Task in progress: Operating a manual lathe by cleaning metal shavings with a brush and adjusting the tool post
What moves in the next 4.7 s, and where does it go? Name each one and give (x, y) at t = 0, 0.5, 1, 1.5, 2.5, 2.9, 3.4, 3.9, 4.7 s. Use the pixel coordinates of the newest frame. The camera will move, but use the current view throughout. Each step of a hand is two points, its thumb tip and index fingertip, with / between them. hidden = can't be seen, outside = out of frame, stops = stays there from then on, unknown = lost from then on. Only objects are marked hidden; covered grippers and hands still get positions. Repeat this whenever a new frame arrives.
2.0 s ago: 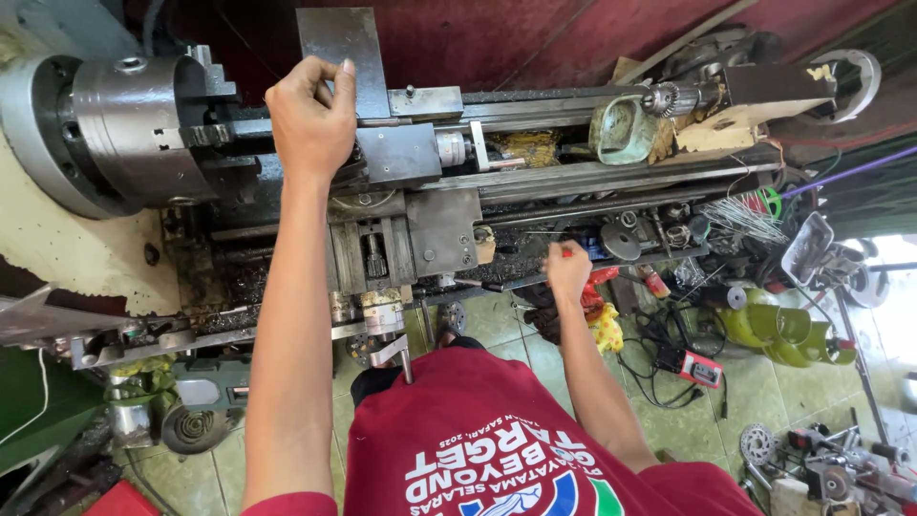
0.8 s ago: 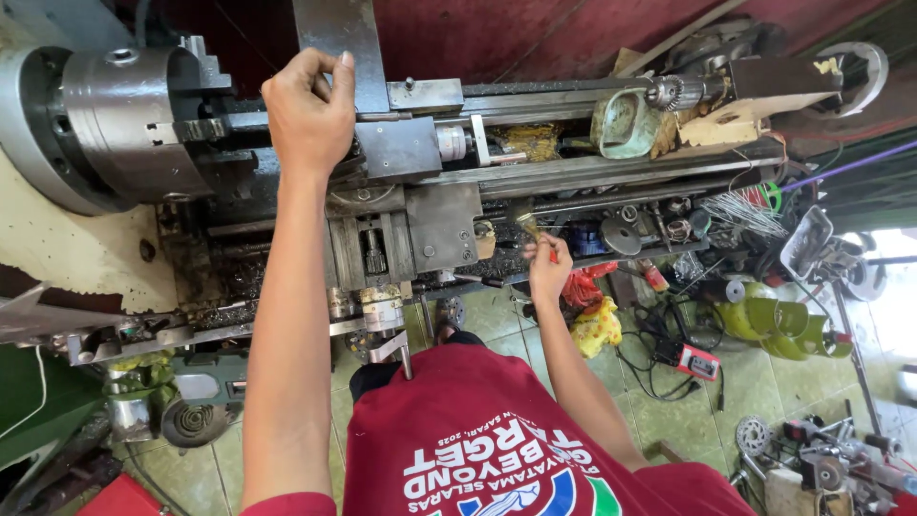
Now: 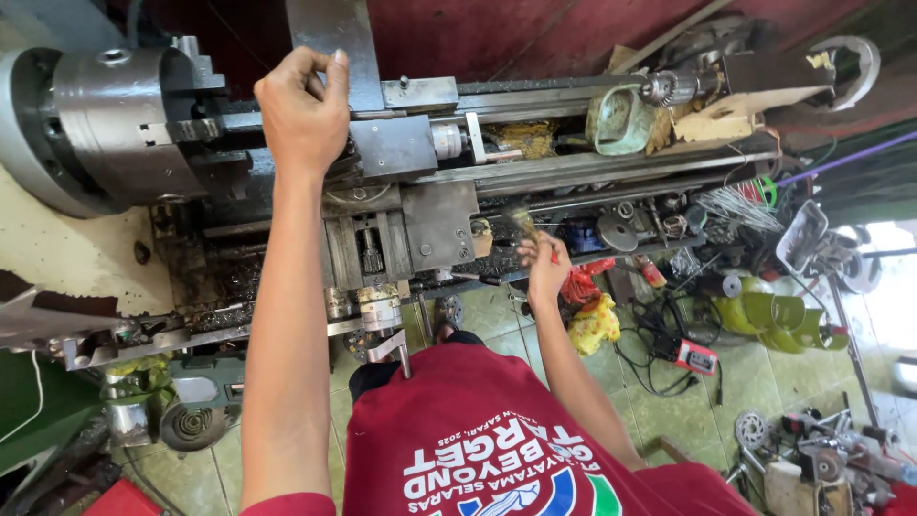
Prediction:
small red-handled paintbrush: (534, 234) (530, 232) (535, 232) (540, 235) (562, 225) (550, 248) (561, 252) (568, 225) (555, 244)
right hand: (541, 238)/(536, 231) (538, 236)/(533, 230) (546, 237)/(540, 233) (552, 240)/(547, 237) (569, 232)/(567, 225) (559, 249)/(558, 250) (567, 252)/(562, 246) (576, 226)/(570, 224) (563, 245)/(556, 241)

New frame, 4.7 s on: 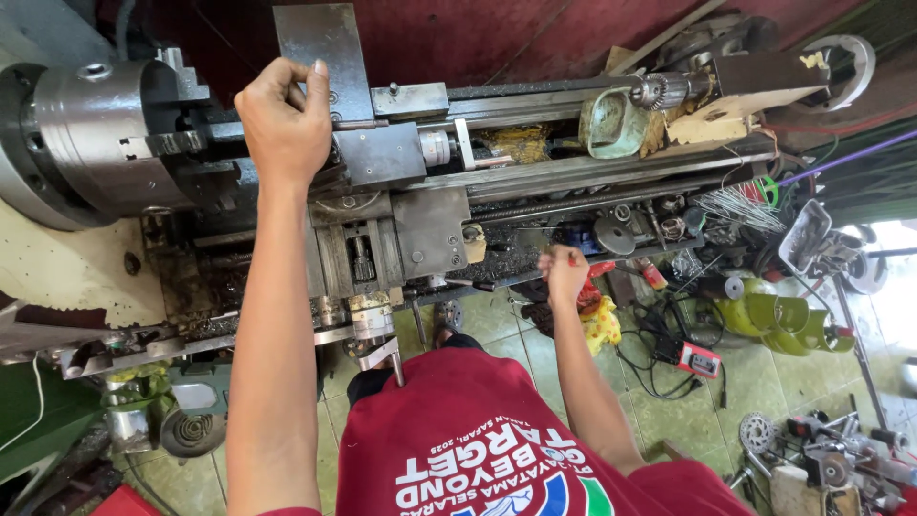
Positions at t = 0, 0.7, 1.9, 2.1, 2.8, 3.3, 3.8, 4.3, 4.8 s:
small red-handled paintbrush: (550, 249) (542, 247) (567, 246) (582, 223) (596, 220) (602, 221) (599, 234) (594, 243) (604, 218)
right hand: (557, 250)/(551, 246) (550, 247)/(545, 245) (574, 245)/(570, 244) (590, 229)/(588, 225) (604, 221)/(601, 220) (609, 224)/(605, 219) (604, 231)/(601, 232) (601, 241)/(596, 244) (608, 218)/(603, 219)

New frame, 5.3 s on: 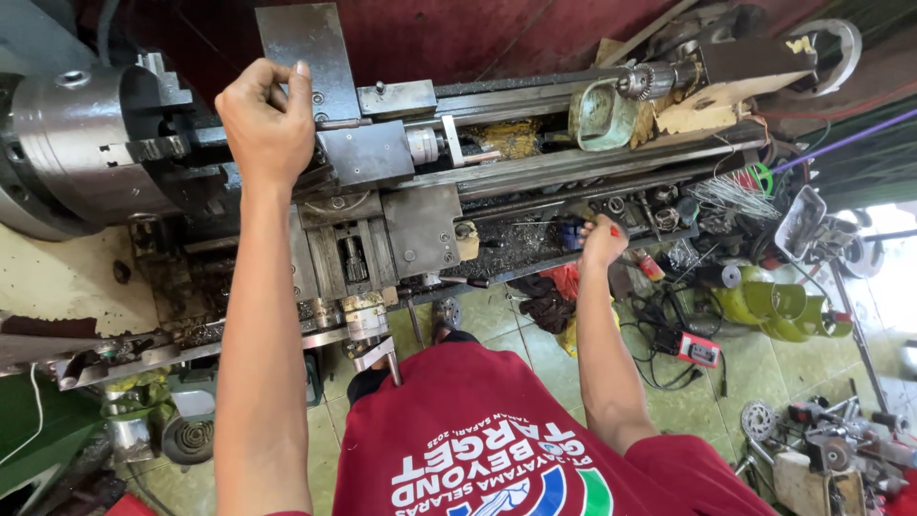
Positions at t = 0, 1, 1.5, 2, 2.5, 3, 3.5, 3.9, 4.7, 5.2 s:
small red-handled paintbrush: (595, 219) (588, 229) (593, 215) (585, 228) (572, 234) (565, 238) (569, 225) (584, 216) (578, 203) (581, 210)
right hand: (600, 215)/(601, 220) (591, 230)/(588, 226) (597, 215)/(594, 210) (589, 224)/(587, 227) (578, 230)/(577, 231) (574, 234)/(569, 238) (578, 222)/(577, 224) (588, 211)/(584, 212) (575, 199)/(574, 198) (578, 208)/(577, 203)

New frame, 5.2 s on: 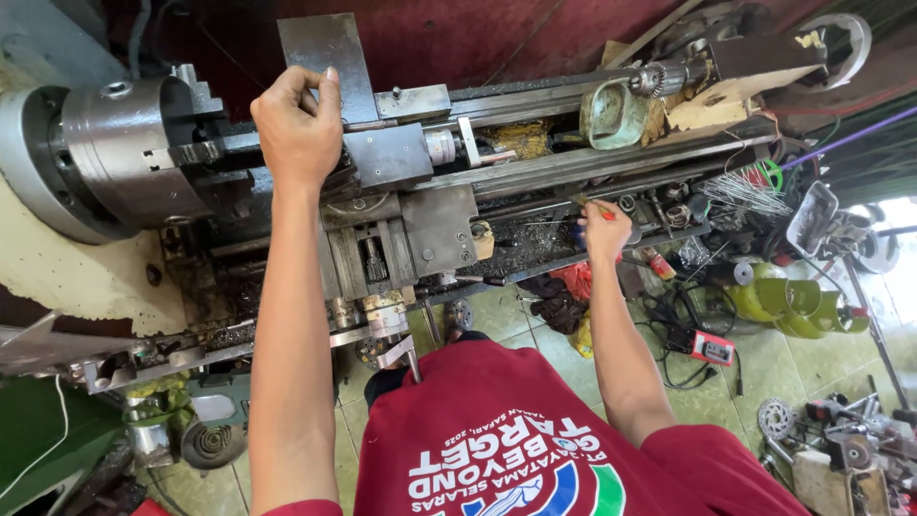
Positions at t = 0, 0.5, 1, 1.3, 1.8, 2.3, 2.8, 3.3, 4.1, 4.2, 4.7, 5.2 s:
small red-handled paintbrush: (595, 208) (561, 216) (544, 219) (537, 224) (532, 226) (524, 223) (522, 236) (516, 235) (517, 233) (520, 249) (522, 239) (536, 226)
right hand: (591, 206)/(590, 202) (557, 215)/(559, 210) (538, 219)/(541, 213) (531, 222)/(533, 225) (529, 225)/(528, 223) (518, 218)/(518, 218) (515, 231)/(515, 230) (517, 236)/(515, 230) (517, 239)/(516, 236) (516, 247)/(518, 253) (521, 240)/(520, 238) (536, 230)/(536, 221)

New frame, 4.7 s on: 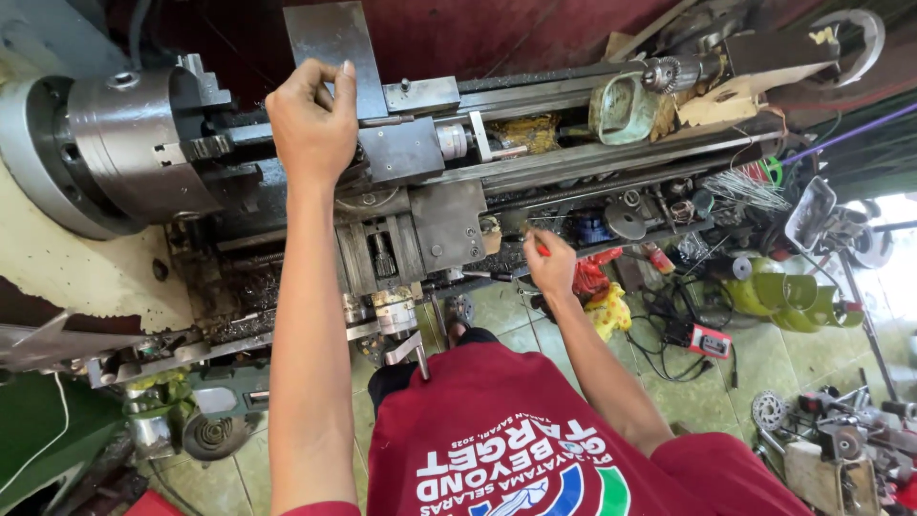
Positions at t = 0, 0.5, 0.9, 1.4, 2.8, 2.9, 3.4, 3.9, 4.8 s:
small red-handled paintbrush: (530, 235) (545, 222) (548, 228) (536, 224) (524, 245) (521, 237) (524, 248) (529, 232) (544, 219)
right hand: (530, 236)/(528, 234) (545, 226)/(545, 217) (545, 228)/(543, 224) (537, 228)/(535, 221) (520, 243)/(518, 241) (518, 236)/(516, 232) (522, 247)/(519, 248) (529, 233)/(525, 238) (544, 224)/(543, 220)

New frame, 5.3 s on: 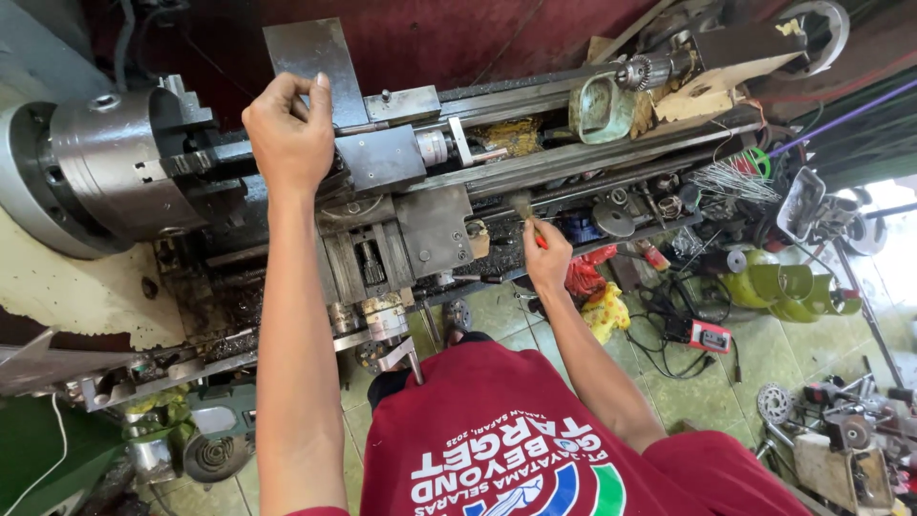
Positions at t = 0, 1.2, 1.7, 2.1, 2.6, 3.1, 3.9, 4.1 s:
small red-handled paintbrush: (530, 221) (536, 222) (533, 229) (534, 229) (539, 216) (589, 215) (581, 208) (625, 193)
right hand: (530, 224)/(529, 222) (534, 220)/(532, 217) (533, 227)/(530, 223) (533, 230)/(530, 229) (539, 217)/(538, 214) (623, 208)/(587, 215) (615, 203)/(583, 212) (657, 192)/(628, 196)

